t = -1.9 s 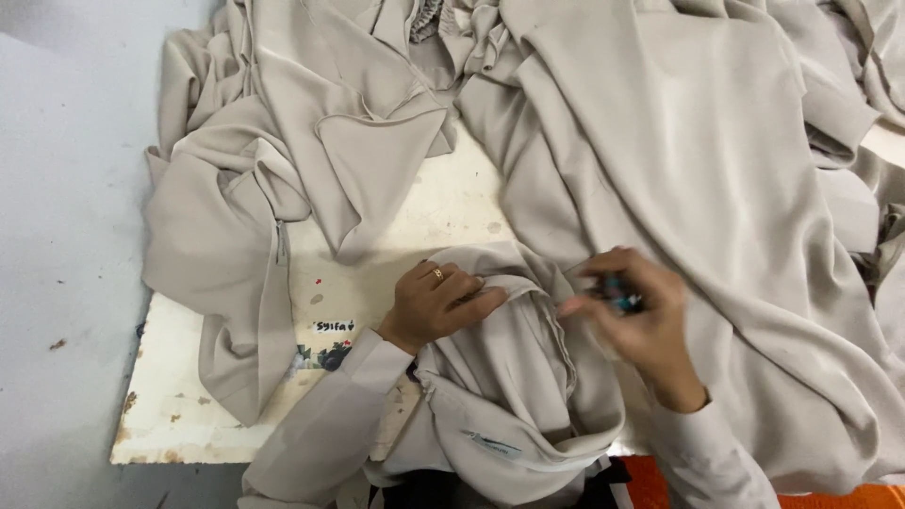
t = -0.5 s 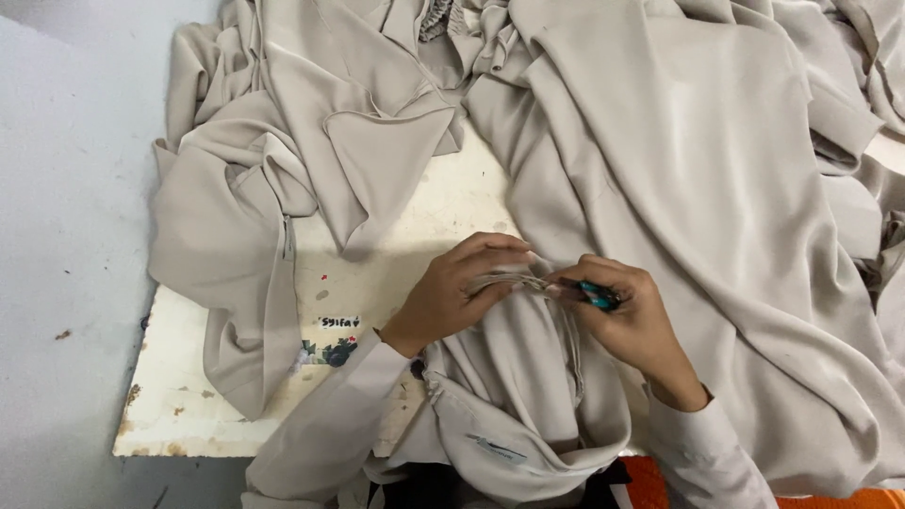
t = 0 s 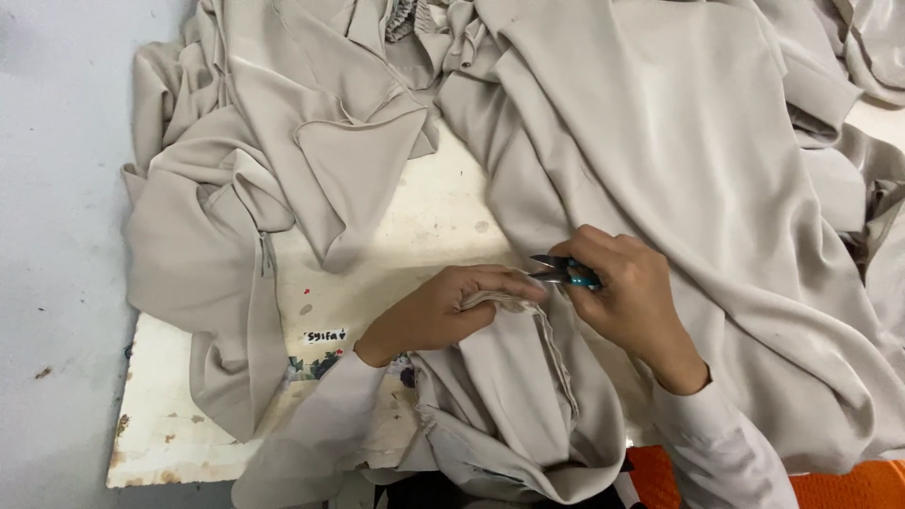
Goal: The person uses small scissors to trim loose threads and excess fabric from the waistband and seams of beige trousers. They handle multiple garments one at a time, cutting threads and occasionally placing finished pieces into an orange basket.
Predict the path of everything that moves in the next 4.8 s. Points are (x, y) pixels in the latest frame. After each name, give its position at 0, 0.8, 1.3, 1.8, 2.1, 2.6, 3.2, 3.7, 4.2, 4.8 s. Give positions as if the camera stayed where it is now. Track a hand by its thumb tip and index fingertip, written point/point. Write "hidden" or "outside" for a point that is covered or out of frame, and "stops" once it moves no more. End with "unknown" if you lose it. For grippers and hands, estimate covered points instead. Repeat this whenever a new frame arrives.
teal thread snips: (568, 273) (568, 297) (558, 293) (560, 303) (572, 341) (602, 341) (616, 337) (619, 340) (611, 397) (666, 379)
beige trousers: (653, 226) (642, 231) (649, 235) (648, 239) (650, 242) (659, 246) (659, 250) stops
left hand: (497, 308)/(547, 298) (486, 295)/(539, 261) (491, 294)/(543, 256) (487, 297)/(533, 253) (529, 306)/(513, 308) (513, 341)/(500, 364) (509, 322)/(524, 321) (503, 273)/(513, 276) (482, 303)/(486, 337) (448, 313)/(460, 353)
right hand: (560, 267)/(556, 261) (535, 289)/(544, 299) (530, 293)/(550, 288) (519, 311)/(522, 294) (550, 316)/(545, 319) (569, 349)/(578, 338) (566, 339)/(571, 323) (571, 331)/(566, 324) (556, 389)/(569, 367) (629, 348)/(612, 367)

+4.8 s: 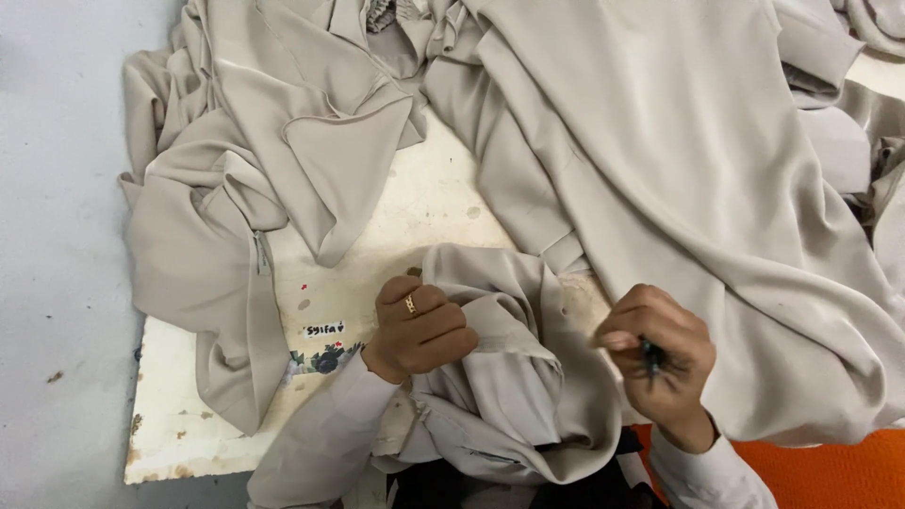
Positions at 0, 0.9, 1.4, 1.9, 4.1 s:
teal thread snips: (651, 356) (511, 338) (558, 356) (601, 348) hidden
beige trousers: (643, 230) (623, 226) (626, 228) (646, 232) (778, 329)
left hand: (431, 302)/(445, 341) (427, 319)/(443, 349) (427, 313)/(442, 347) (414, 279)/(427, 312) outside/(694, 466)
right hand: (611, 327)/(598, 347) (500, 342)/(515, 325) (514, 370)/(528, 326) (555, 353)/(571, 348) outside

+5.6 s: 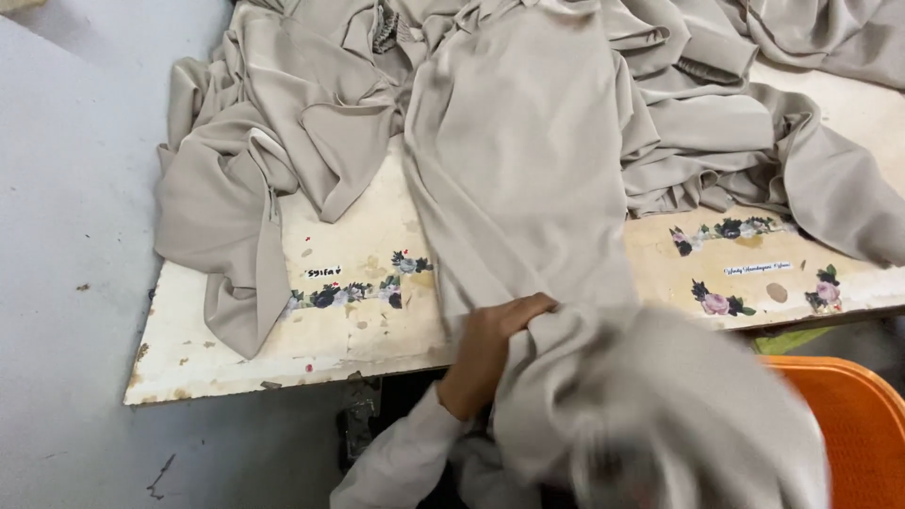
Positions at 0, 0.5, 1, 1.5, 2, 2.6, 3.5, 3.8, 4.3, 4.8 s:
teal thread snips: hidden hidden hidden (607, 275) (612, 144) (714, 360) (652, 320) (613, 311) (639, 296) (693, 294)
beige trousers: (573, 318) (625, 346) (688, 345) (461, 229) (476, 210) (492, 204) (481, 177) stops
left hand: (549, 333)/(557, 306) (583, 461)/(634, 387) (492, 377)/(503, 337) (378, 325)/(347, 285) (373, 237)/(367, 203) (553, 375)/(563, 346) (513, 268)/(517, 209) (524, 278)/(523, 233) (526, 309)/(521, 313) (485, 300)/(490, 304)

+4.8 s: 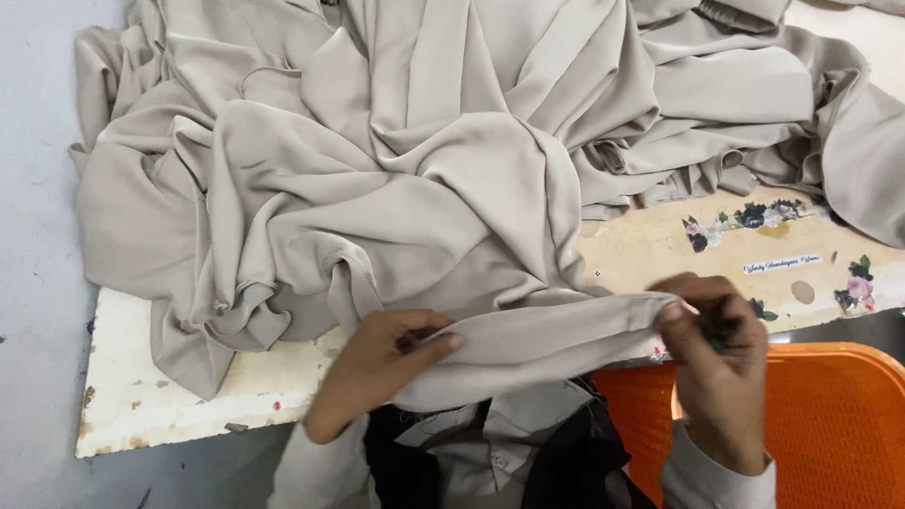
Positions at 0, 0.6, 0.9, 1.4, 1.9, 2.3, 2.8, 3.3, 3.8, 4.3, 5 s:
teal thread snips: (715, 334) (764, 334) (773, 343) (763, 339) (611, 376) (588, 375) (589, 372) (586, 370) (646, 386) (596, 390) (587, 392)
beige trousers: (445, 184) (459, 188) (466, 185) (464, 189) (455, 192) (454, 194) (454, 194) (445, 197) (448, 197) (452, 198) (443, 198)
left hand: (462, 340)/(470, 335) (435, 332)/(435, 329) (506, 351)/(450, 354) (536, 343)/(540, 303) (524, 348)/(530, 280) (529, 356)/(527, 282) (531, 364)/(529, 286) (527, 363)/(527, 287) (534, 362)/(517, 282) (538, 371)/(525, 291) (525, 367)/(521, 292)
right hand: (661, 309)/(662, 307) (704, 309)/(707, 306) (714, 323)/(710, 317) (703, 317)/(702, 313) (608, 373)/(615, 345) (589, 374)/(588, 348) (593, 370)/(594, 350) (597, 365)/(596, 350) (608, 375)/(619, 354) (592, 391)/(606, 372) (586, 396)/(598, 374)

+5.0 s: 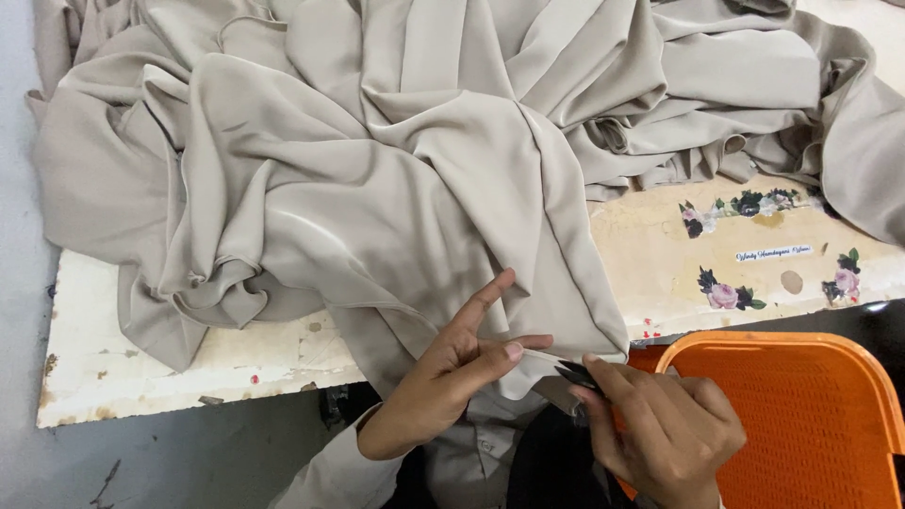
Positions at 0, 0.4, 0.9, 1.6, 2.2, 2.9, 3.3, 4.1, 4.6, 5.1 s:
teal thread snips: (581, 376) (567, 375) (558, 374) (617, 394) (748, 327) (676, 330) (597, 347) (588, 353) (571, 360) (597, 365)
left hand: (519, 349)/(518, 272) (519, 354)/(524, 279) (521, 357)/(526, 280) (525, 384)/(544, 371) (392, 315)/(399, 303) (573, 337)/(508, 327) (571, 348)/(501, 330) (539, 328)/(534, 317) (540, 334)/(560, 297) (534, 339)/(556, 301)
right hand: (581, 381)/(593, 359) (565, 383)/(585, 361) (557, 385)/(573, 359) (603, 385)/(579, 370) (705, 287)/(703, 276) (636, 315)/(641, 298) (598, 349)/(611, 326) (595, 360)/(604, 335) (573, 373)/(589, 342) (550, 382)/(571, 324)

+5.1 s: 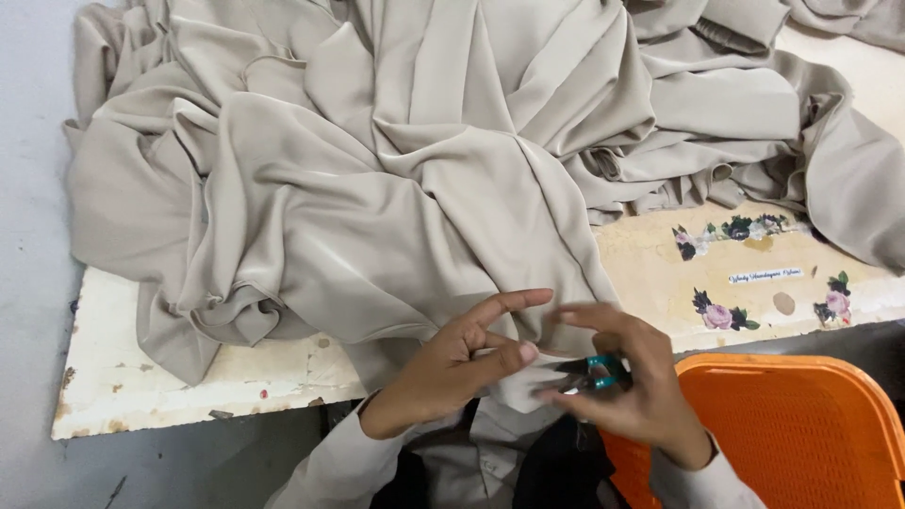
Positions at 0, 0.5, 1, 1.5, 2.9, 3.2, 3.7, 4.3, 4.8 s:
teal thread snips: (594, 373) (476, 188) (472, 149) (472, 151) (495, 134) (568, 101) (496, 136) (574, 93) (611, 80)
beige trousers: (447, 191) (430, 180) (413, 143) (422, 134) (416, 139) (425, 149) (415, 141) (436, 145) (435, 140)
left hand: (533, 345)/(554, 312) (435, 184)/(424, 183) (402, 157)/(398, 161) (403, 163)/(385, 178) (394, 142)/(381, 166) (395, 155)/(382, 169) (428, 192)/(427, 168) (387, 159)/(392, 144) (392, 180)/(398, 164)
right hand: (550, 390)/(569, 334) (487, 191)/(467, 163) (474, 150)/(459, 126) (481, 163)/(461, 134) (472, 128)/(472, 115) (542, 77)/(546, 78) (463, 147)/(458, 131) (544, 100)/(553, 56) (571, 60)/(573, 56)

